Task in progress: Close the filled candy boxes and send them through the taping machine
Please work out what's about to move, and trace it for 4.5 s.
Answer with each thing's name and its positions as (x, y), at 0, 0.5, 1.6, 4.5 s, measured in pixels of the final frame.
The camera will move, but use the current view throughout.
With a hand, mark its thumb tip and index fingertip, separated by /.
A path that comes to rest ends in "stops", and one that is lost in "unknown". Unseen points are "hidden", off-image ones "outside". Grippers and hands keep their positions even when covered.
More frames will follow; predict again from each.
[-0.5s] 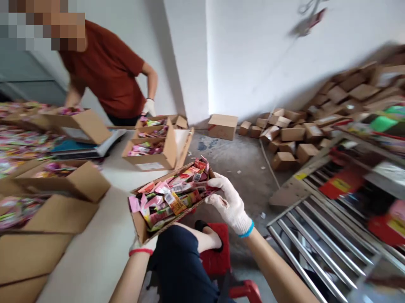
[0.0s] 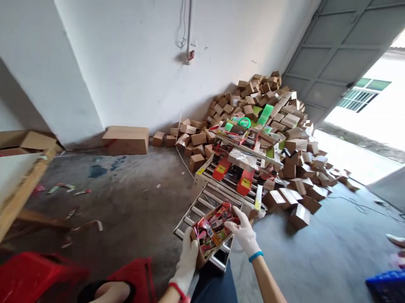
cardboard candy box: (214, 231) (217, 230) (226, 232) hidden
cardboard candy box: (4, 201) (4, 201) (4, 201) (212, 228)
left hand: (199, 235)/(195, 225) (207, 234)/(203, 231) (230, 255)/(228, 233) unknown
right hand: (229, 221)/(233, 207) (222, 224)/(223, 216) (236, 235)/(238, 221) (226, 241)/(220, 218)

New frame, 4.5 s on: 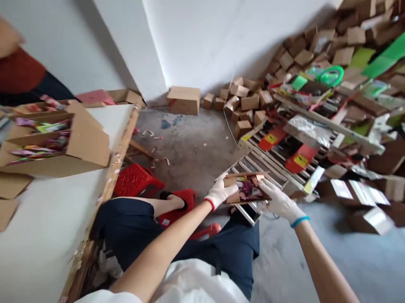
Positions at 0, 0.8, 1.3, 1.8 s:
cardboard candy box: (246, 189) (249, 189) (254, 177) hidden
right hand: (259, 203)/(257, 183) (269, 179)/(273, 174) (247, 192)/(251, 175) unknown

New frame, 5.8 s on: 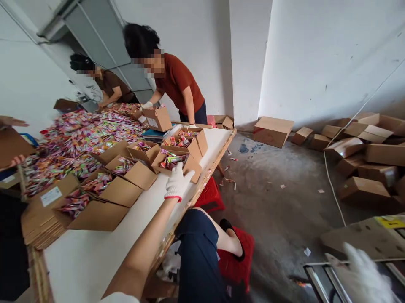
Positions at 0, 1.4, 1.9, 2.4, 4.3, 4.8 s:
cardboard candy box: (177, 164) (262, 233) outside outside hidden hidden
cardboard candy box: (92, 210) (92, 210) (92, 210) (92, 210) (92, 210) (78, 217)
right hand: (330, 250)/(336, 241) (290, 244)/(290, 228) outside outside unknown

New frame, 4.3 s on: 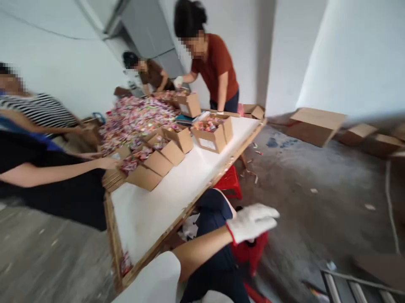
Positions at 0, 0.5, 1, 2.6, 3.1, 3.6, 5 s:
cardboard candy box: (139, 171) (131, 174) (147, 189) hidden outside outside outside
cardboard candy box: (154, 159) (154, 159) (168, 172) (161, 191) hidden hidden hidden

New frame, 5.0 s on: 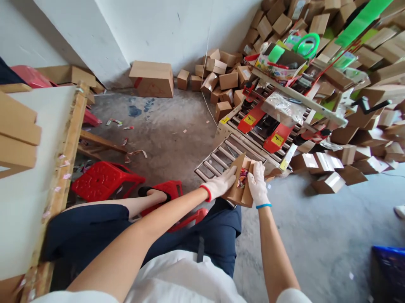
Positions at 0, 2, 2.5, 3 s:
cardboard candy box: hidden outside (207, 177) (236, 174)
right hand: (249, 176)/(255, 164) outside (233, 179)/(238, 159) (252, 183)/(250, 168)

